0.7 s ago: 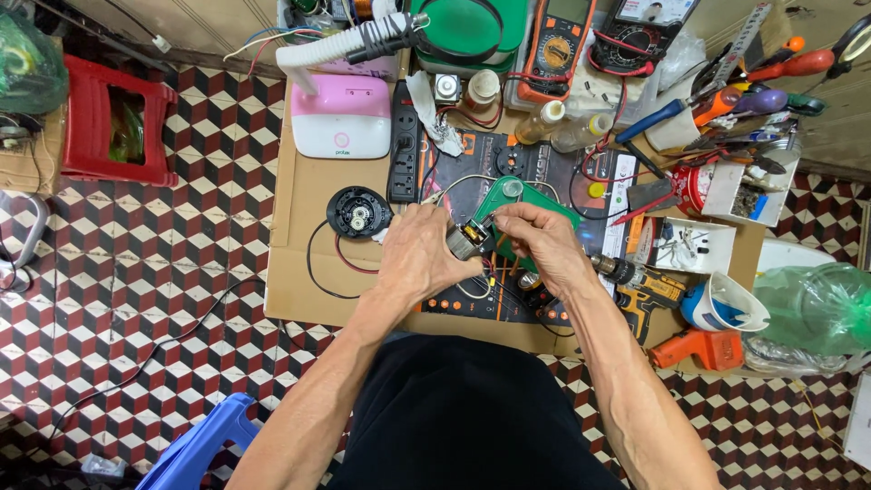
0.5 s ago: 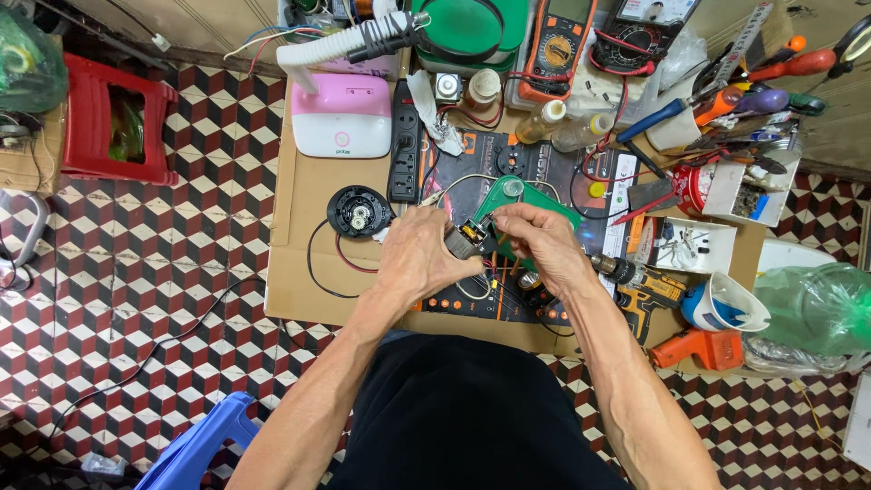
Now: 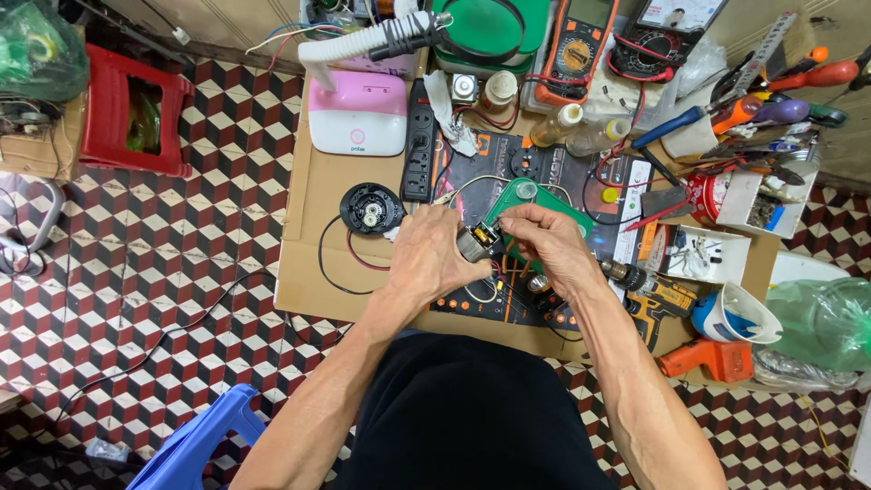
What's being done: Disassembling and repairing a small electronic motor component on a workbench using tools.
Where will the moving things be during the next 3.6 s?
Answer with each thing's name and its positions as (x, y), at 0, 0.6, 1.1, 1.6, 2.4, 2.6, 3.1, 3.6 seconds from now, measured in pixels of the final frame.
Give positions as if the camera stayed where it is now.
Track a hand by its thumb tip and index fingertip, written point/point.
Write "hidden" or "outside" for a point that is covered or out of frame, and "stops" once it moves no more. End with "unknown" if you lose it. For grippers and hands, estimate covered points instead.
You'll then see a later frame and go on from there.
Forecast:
small electric motor with wires: (478, 242) (415, 248) (371, 263) (315, 269) (310, 256) (308, 251) (309, 241) (321, 250)
crumpled white tissue: hidden hidden (430, 234) (413, 239) (437, 243) (442, 245) (433, 252) (429, 255)
left hand: (483, 265)/(454, 233) (436, 262)/(401, 237) (391, 279)/(362, 250) (332, 284)/(308, 254) (318, 273)/(303, 240) (315, 269)/(300, 235) (318, 259)/(305, 232) (326, 251)/(336, 247)
right hand: (507, 222)/(501, 220) (520, 217)/(505, 207) (516, 221)/(482, 227) (446, 238)/(453, 245) (450, 243)/(458, 243) (453, 245)/(463, 254) (407, 250)/(425, 231) (373, 296)/(365, 305)

